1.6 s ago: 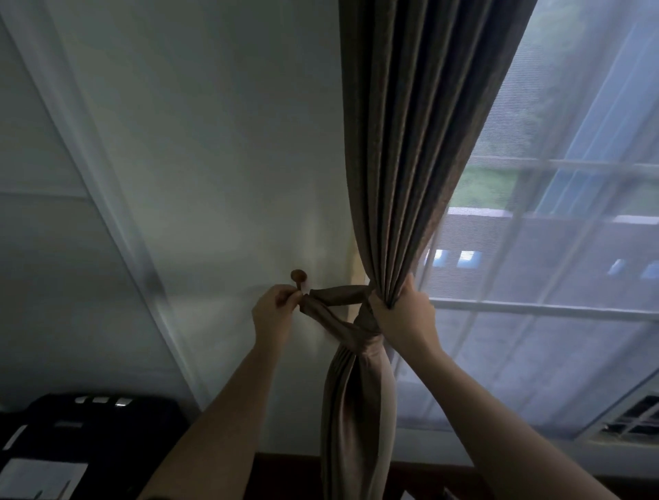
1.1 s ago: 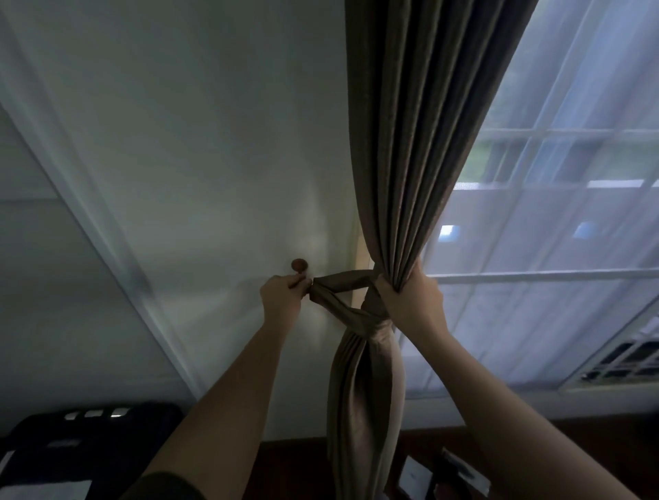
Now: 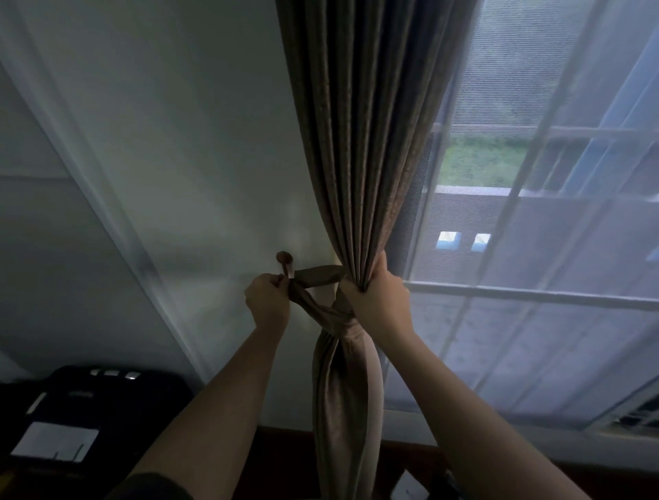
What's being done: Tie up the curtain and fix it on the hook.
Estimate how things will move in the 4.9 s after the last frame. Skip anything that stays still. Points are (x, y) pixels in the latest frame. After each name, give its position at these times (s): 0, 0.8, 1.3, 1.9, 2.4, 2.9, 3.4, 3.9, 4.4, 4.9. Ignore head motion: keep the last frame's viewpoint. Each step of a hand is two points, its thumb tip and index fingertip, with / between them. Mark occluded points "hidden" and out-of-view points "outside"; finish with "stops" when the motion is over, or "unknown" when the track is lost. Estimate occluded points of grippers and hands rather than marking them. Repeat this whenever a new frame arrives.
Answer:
brown pleated curtain: (360, 222) (357, 242) (348, 242) (309, 252) (304, 252) (326, 246) (328, 243) (342, 248) (336, 248) (350, 248)
left hand: (283, 278)/(279, 282) (328, 345)/(330, 329) (337, 349)/(328, 332) (299, 348)/(294, 324) (299, 347)/(291, 319) (319, 348)/(309, 338) (323, 344)/(308, 352) (331, 337)/(317, 341) (329, 338)/(311, 343) (330, 333)/(319, 337)
right hand: (348, 278)/(370, 242) (350, 364)/(359, 314) (354, 350)/(364, 310) (314, 354)/(313, 324) (314, 348)/(310, 325) (341, 332)/(341, 322) (337, 337)/(344, 332) (357, 342)/(361, 347) (349, 332)/(355, 339) (362, 338)/(368, 336)

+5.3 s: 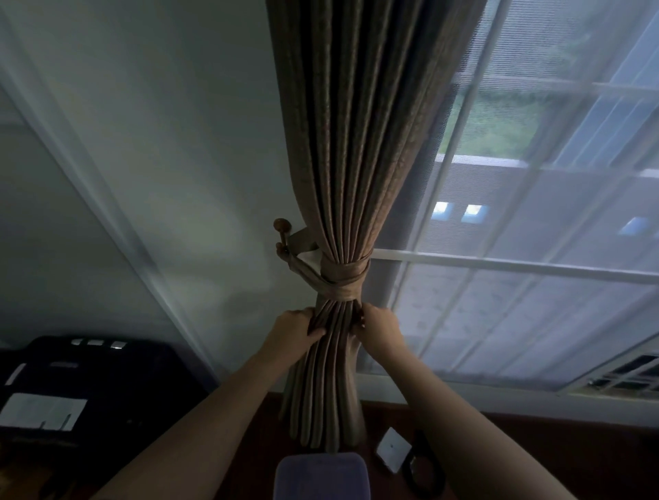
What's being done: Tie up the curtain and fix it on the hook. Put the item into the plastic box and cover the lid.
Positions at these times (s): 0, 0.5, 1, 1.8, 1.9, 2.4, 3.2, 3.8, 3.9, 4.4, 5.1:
brown pleated curtain: (345, 216) (346, 225) (346, 215) (345, 198) (345, 197) (349, 199) (335, 197) (324, 412) stops
purple plastic box: (322, 480) (322, 480) (322, 480) (322, 480) (322, 480) (322, 480) (322, 480) (322, 480) (322, 480) (322, 480) (322, 496)
purple plastic lid: (322, 477) (322, 477) (322, 477) (322, 477) (322, 477) (322, 477) (322, 477) (322, 477) (322, 477) (322, 477) (321, 492)
left hand: (324, 328)/(313, 319) (307, 329)/(304, 324) (313, 306)/(306, 287) (320, 268)/(315, 268) (318, 260)/(316, 262) (321, 254)/(321, 254) (311, 269)/(304, 274) (321, 362)/(316, 360) (320, 406)/(316, 402) (309, 498)/(300, 480) (284, 486)/(273, 484)
right hand: (356, 321)/(358, 316) (360, 333)/(353, 311) (373, 295)/(371, 276) (356, 275)/(360, 272) (361, 266)/(366, 266) (357, 250)/(360, 249) (364, 260)/(358, 258) (383, 370)/(387, 371) (383, 419)/(388, 420) outside/(398, 484) (356, 484)/(368, 466)

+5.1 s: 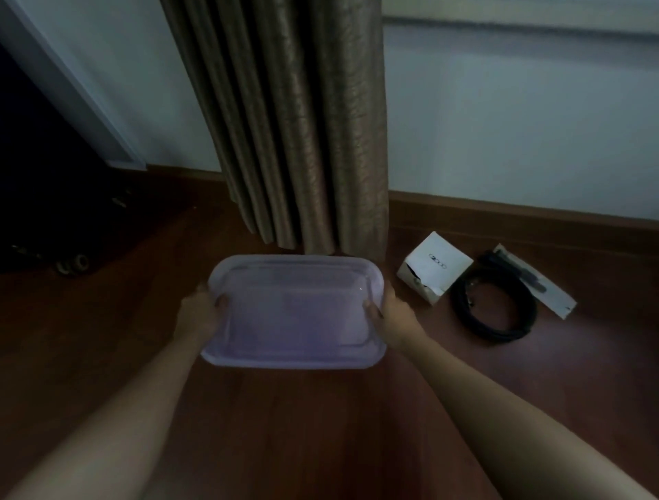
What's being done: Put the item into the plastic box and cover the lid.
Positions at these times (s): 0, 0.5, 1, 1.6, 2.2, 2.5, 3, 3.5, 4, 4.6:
purple plastic box: (295, 315) (405, 387) (485, 415) (481, 418) (478, 419) (478, 419) (478, 419) (478, 419) (478, 419) (488, 423)
purple plastic lid: (295, 310) (402, 379) (477, 404) (471, 406) (569, 390) outside (626, 425) (640, 433) stops
coiled black belt: (494, 303) (494, 303) (494, 303) (494, 303) (494, 303) (494, 303) (494, 303) (494, 303) (494, 303) (507, 294)
left hand: (224, 292)/(209, 292) (325, 341)/(314, 324) (391, 360)/(373, 346) (417, 342)/(391, 326) (498, 302)/(471, 279) (539, 352)/(519, 316) (527, 372)/(509, 333) (524, 370)/(508, 331) (514, 307)/(492, 296) (487, 296)/(474, 289)
right hand: (363, 299)/(387, 280) (502, 384)/(511, 355) (576, 410)/(581, 381) (569, 396)/(573, 391) outside outside outside (651, 438)/outside (569, 409)/(581, 369) (569, 408)/(580, 367)

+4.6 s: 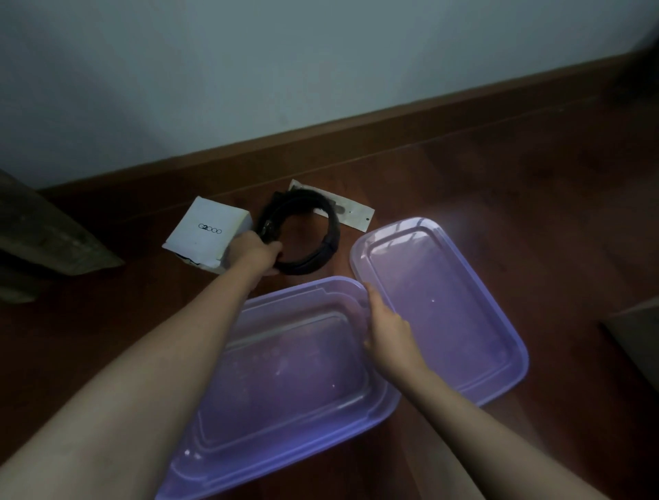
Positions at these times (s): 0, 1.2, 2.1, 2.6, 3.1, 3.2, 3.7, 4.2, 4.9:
purple plastic box: (280, 387) (267, 384) (273, 381) (278, 377) (275, 373) (276, 373) (273, 379) (289, 381) (273, 385)
white cardboard box: (208, 233) (208, 233) (207, 238) (206, 369) (209, 383) (214, 379) (219, 374) stops
coiled black belt: (299, 232) (326, 350) stops
small black case: (293, 203) (293, 203) (293, 203) (293, 203) (293, 203) (293, 203) (293, 203) (300, 206) (316, 363)
left hand: (277, 244)/(267, 241) (307, 356)/(285, 333) (227, 255)/(196, 221) (231, 407)/(209, 341) (256, 421)/(218, 341) (246, 427)/(230, 336) (269, 337)/(240, 272) (279, 212)/(296, 184) (319, 381)/(317, 361)
right hand: (365, 321)/(364, 276) (359, 328)/(364, 282) stops

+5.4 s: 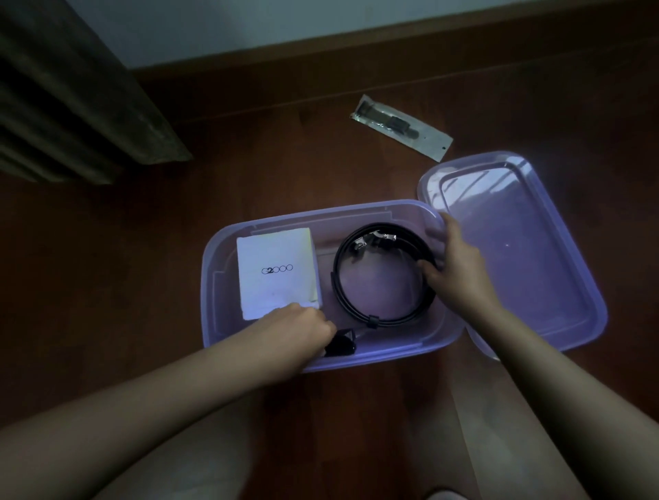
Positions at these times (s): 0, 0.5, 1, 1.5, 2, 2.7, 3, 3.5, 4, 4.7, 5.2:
small black case: (336, 343) (323, 337) (312, 338) stops
watch strap in flat packet: (402, 128) (402, 128) (402, 128) (402, 128) (392, 121) (322, 91) (295, 206) (291, 196) (383, 227) (371, 238) (361, 240)
left hand: (322, 337)/(325, 321) (296, 338)/(315, 327) (293, 329)/(307, 257) (267, 255)/(253, 200) (255, 244)/(244, 200) (239, 181)/(218, 140) (248, 162)/(257, 147) (267, 184)/(266, 191) (353, 247)/(353, 219) (350, 256)/(340, 234) (300, 308)/(286, 243)
right hand: (421, 263)/(435, 214) (422, 263)/(436, 214) (421, 265)/(434, 217) (451, 189)/(471, 171) (411, 139)/(424, 115) (332, 118)/(333, 120) (312, 215)/(310, 208) (344, 201)/(341, 190) (419, 220)/(433, 214) (409, 247)/(411, 232) (404, 266)/(382, 232)

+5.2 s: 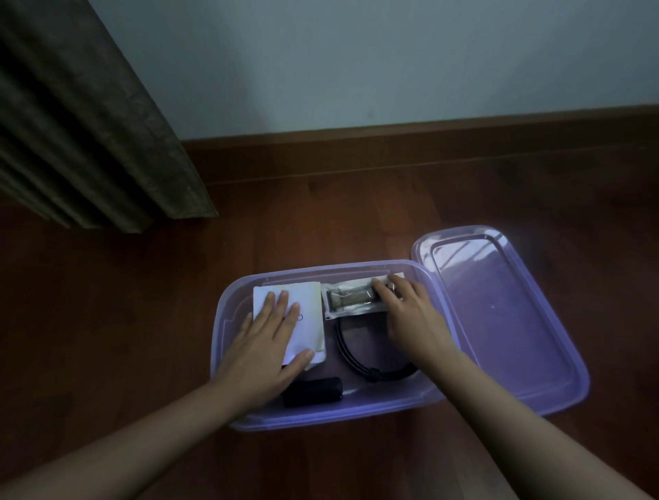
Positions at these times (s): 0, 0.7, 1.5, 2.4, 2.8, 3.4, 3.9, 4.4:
purple plastic lid: (496, 314) (487, 313) (499, 157) (340, 338) (336, 338) (337, 332) stops
left hand: (310, 353)/(295, 294) (272, 309)/(243, 267) (266, 305)/(245, 266) (240, 339)/(214, 311) (235, 340)/(209, 318) (219, 287)/(229, 309) (220, 285)/(232, 314) (237, 349)/(242, 368)
right hand: (401, 322)/(380, 289) (506, 301)/(552, 303) (543, 166)/(534, 178) (332, 274)/(328, 253) (406, 273)/(425, 255) (421, 270)/(422, 272) (419, 269)/(434, 259) (430, 323)/(430, 343)

